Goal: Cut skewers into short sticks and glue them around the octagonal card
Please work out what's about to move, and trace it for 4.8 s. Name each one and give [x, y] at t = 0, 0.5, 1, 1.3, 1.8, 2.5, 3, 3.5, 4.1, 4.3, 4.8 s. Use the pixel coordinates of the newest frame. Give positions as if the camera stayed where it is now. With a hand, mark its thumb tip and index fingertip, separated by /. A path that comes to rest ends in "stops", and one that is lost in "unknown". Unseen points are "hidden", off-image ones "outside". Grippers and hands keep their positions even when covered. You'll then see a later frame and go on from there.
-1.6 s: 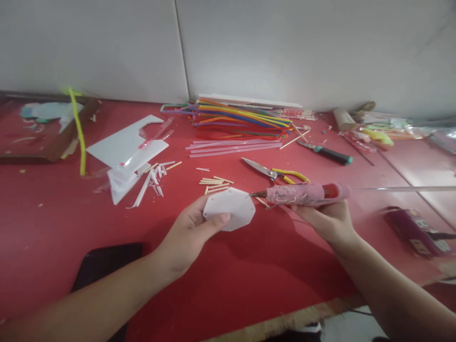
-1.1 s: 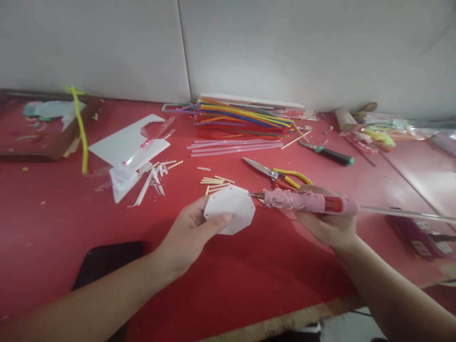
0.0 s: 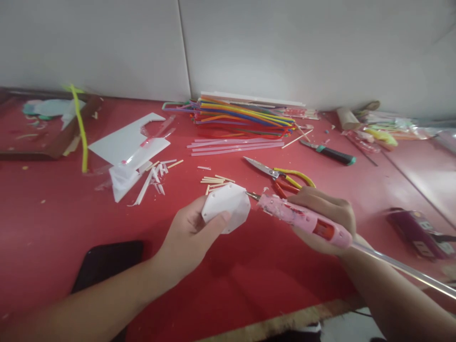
pink hot glue gun: [305, 220] [301, 223] [299, 226] [301, 224] [302, 222] [306, 221] [311, 210] [304, 197] [307, 183] [320, 171] [301, 174]
left hand: [232, 210]/[233, 193] [232, 212]/[233, 198] [231, 213]/[233, 198] [231, 214]/[233, 199] [232, 213]/[234, 195] [229, 209]/[230, 194] [230, 210]/[234, 194] [229, 211]/[237, 195] [229, 211]/[235, 194] [227, 205]/[229, 190] [225, 202]/[227, 191]
right hand: [293, 218]/[285, 209] [290, 219]/[283, 208] [288, 220]/[284, 213] [290, 219]/[288, 215] [294, 218]/[293, 220] [293, 221]/[286, 211] [293, 217]/[294, 222] [291, 217]/[290, 218] [298, 200]/[296, 209] [308, 190]/[308, 195] [314, 187]/[303, 177]

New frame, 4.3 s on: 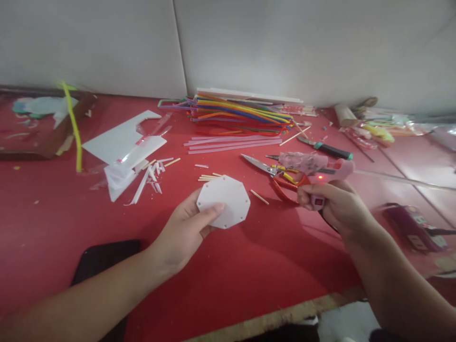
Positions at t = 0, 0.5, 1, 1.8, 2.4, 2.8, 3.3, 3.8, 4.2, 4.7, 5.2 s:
white octagonal card: [224, 201] [220, 203] [224, 204] [225, 209] [232, 221] [232, 222] [233, 223] [232, 224] [234, 221] [235, 222] [244, 227]
pink hot glue gun: [316, 168] [298, 172] [301, 177] stops
short wooden stick: [259, 197] [259, 197] [259, 197] [261, 196] [267, 208] [264, 210] [262, 214] [261, 216] [265, 217] [250, 206] [255, 208]
left hand: [224, 203]/[226, 188] [221, 200]/[224, 189] [226, 202]/[227, 191] [228, 204]/[226, 188] [237, 219]/[238, 205] [237, 220]/[239, 207] [238, 219]/[240, 207] [238, 220]/[240, 205] [238, 219]/[240, 205] [240, 231]/[235, 199] [237, 245]/[246, 228]
right hand: [305, 187]/[305, 192] [311, 184]/[300, 174] [264, 198]/[266, 191] [268, 197]/[259, 197] [264, 213]/[266, 207] [263, 213]/[263, 210] [261, 217]/[258, 217] [261, 218]/[255, 218] [258, 220]/[256, 212] [263, 205]/[255, 206] [260, 209]/[253, 197]

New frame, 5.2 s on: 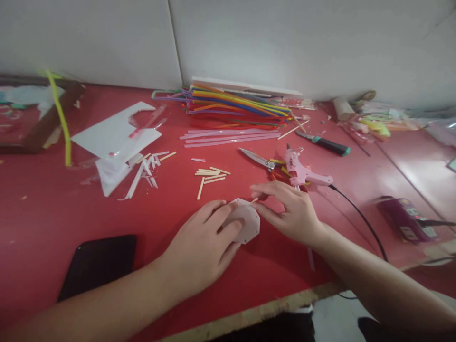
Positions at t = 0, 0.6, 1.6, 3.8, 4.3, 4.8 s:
white octagonal card: [241, 220] [240, 223] [240, 224] [225, 200] stops
pink hot glue gun: [299, 170] [299, 170] [295, 168] hidden hidden [291, 193]
short wooden stick: [252, 201] [246, 203] [244, 205] [245, 180] [246, 181] [247, 183]
left hand: [235, 238]/[243, 222] [232, 241]/[246, 226] [247, 256]/[239, 207] [228, 218]/[222, 173] [228, 217]/[223, 172] [228, 219]/[227, 176]
right hand: [257, 203]/[251, 190] [259, 203]/[250, 203] [312, 184]/[304, 166] unknown

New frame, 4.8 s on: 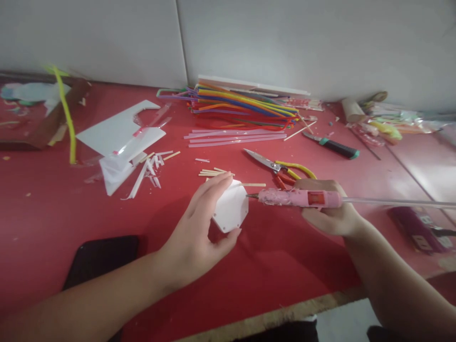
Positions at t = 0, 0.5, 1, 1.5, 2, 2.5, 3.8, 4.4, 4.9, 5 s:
white octagonal card: [229, 206] [233, 210] [243, 235] [237, 225] stops
pink hot glue gun: [301, 198] [298, 200] [300, 177] [301, 162] stops
short wooden stick: [254, 185] [258, 188] [261, 214] [242, 205] [239, 203] stops
short wooden stick: hidden hidden hidden hidden hidden [246, 172] [252, 202] stops
left hand: [232, 222]/[233, 178] [234, 227]/[238, 185] [247, 259]/[249, 202] [240, 247]/[239, 193] [237, 244]/[238, 193] [242, 246]/[240, 201] [246, 247]/[238, 202] stops

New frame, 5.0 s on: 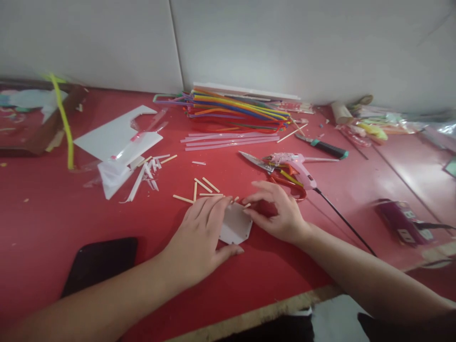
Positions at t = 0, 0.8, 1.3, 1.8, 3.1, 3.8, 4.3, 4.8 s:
white octagonal card: [234, 224] [243, 234] [243, 234] [243, 234] [243, 234] [244, 233] [243, 230] [239, 226]
pink hot glue gun: [294, 163] [294, 163] [294, 163] [294, 163] [294, 163] [294, 163] [293, 162] [311, 152]
short wooden stick: [234, 200] [232, 214] [234, 216] [233, 216] [233, 217] [232, 217] [231, 213] [226, 211]
left hand: [243, 245]/[235, 203] [229, 217]/[233, 205] [229, 218]/[234, 205] [228, 218]/[230, 208] [228, 220]/[231, 207] [241, 242]/[228, 197] [237, 249]/[232, 195] [236, 245]/[229, 195]
right hand: [249, 209]/[248, 192] [250, 212]/[242, 207] [248, 213]/[242, 213] [248, 214]/[242, 216] [246, 214]/[240, 213] [298, 171]/[293, 170] [297, 176]/[310, 181] [297, 169]/[300, 170]

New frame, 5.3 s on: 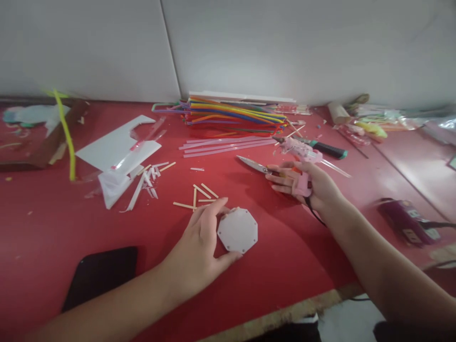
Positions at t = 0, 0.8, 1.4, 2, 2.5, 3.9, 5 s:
white octagonal card: [238, 230] [235, 225] [235, 225] [234, 225] [231, 219] [234, 212] [236, 211]
pink hot glue gun: [301, 157] [291, 186] [282, 195] [280, 196] [284, 193] [288, 187] [291, 184]
short wooden stick: [224, 215] [220, 210] [223, 209] [223, 209] [219, 205] [218, 194] [216, 189]
short wooden stick: [234, 209] [229, 206] [230, 205] [230, 205] [229, 201] [231, 187] [229, 182]
scissors with red and yellow handles: [269, 172] [294, 157] stops
left hand: [236, 248]/[229, 200] [233, 243]/[224, 199] [233, 245]/[222, 199] [234, 243]/[224, 199] [232, 238]/[222, 198] [233, 235]/[207, 191] [234, 230]/[207, 188]
right hand: [292, 163]/[285, 170] [284, 200]/[276, 195] [287, 208]/[286, 207] [287, 207]/[281, 208] [288, 206]/[285, 206] [286, 202]/[283, 202] [288, 202]/[286, 202]

